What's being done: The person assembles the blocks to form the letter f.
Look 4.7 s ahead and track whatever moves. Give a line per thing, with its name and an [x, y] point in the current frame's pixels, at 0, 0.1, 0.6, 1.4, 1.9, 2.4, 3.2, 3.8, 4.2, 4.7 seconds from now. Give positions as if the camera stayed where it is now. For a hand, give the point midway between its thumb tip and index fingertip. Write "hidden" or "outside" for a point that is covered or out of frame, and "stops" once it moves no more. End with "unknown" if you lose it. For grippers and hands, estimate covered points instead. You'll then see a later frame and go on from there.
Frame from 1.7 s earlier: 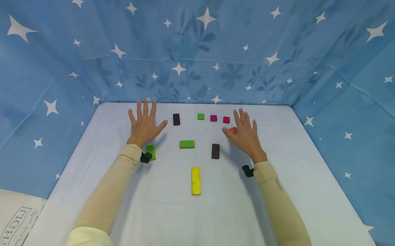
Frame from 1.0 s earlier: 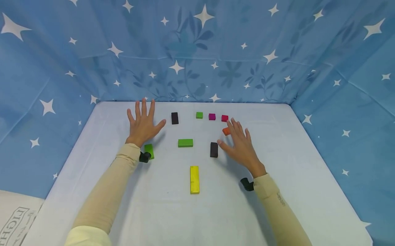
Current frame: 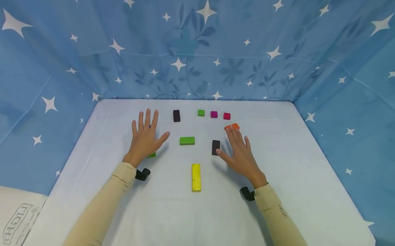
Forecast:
left hand: [165, 122] [166, 126] [174, 143] [190, 160] [196, 166] [198, 170] [199, 174] unknown

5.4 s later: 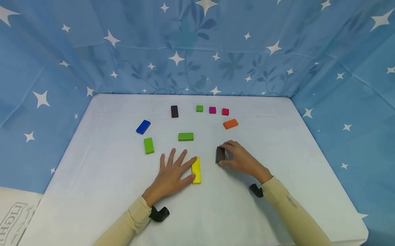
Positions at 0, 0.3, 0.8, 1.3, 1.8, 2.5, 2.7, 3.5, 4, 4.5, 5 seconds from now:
dark brown block: [220, 155] [221, 158] [214, 169] [205, 182] [199, 187] stops
right hand: [223, 156] [224, 160] [217, 171] [207, 184] [201, 189] [199, 189] [199, 190] [211, 155] [216, 128] [199, 111] [185, 125]

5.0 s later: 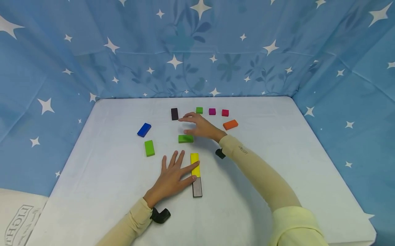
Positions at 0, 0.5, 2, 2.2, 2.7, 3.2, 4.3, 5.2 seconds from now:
green rectangular block: [186, 139] [186, 139] [195, 139] [195, 141] [195, 144] stops
right hand: [184, 127] [183, 138] [196, 137] [197, 138] [197, 141] [195, 143] [196, 144] [198, 141]

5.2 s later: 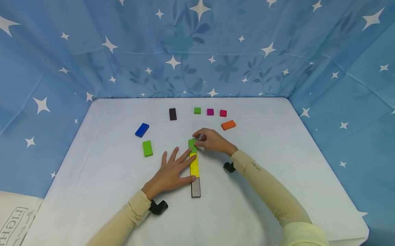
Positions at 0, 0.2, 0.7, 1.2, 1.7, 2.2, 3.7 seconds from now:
right hand: [196, 141] [199, 137] [211, 126] [226, 121] [233, 122] [233, 123] [234, 125]

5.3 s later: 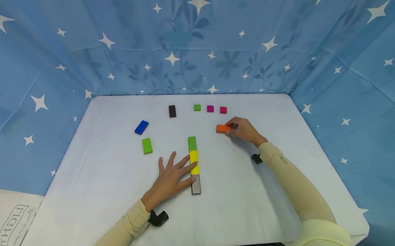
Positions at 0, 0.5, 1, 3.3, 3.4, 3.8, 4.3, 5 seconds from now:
orange block: [223, 128] [216, 134] [209, 138] [203, 140] [203, 140] [202, 140] [197, 138] [197, 138]
right hand: [229, 130] [221, 135] [214, 139] [208, 141] [207, 141] [207, 141] [203, 126] [167, 125]

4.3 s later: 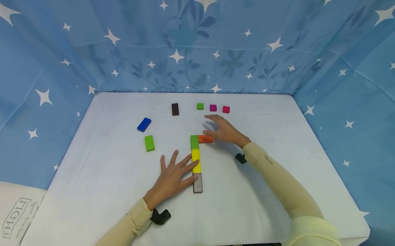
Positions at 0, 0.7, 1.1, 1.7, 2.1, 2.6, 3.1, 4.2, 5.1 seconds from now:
blue block: [144, 124] [144, 124] [144, 124] [144, 124] [144, 125] [150, 125] [163, 124] [182, 137] [183, 140]
right hand: [206, 125] [170, 123] [157, 122] [147, 122] [148, 124] [154, 125] [168, 125] [187, 138] [188, 140]

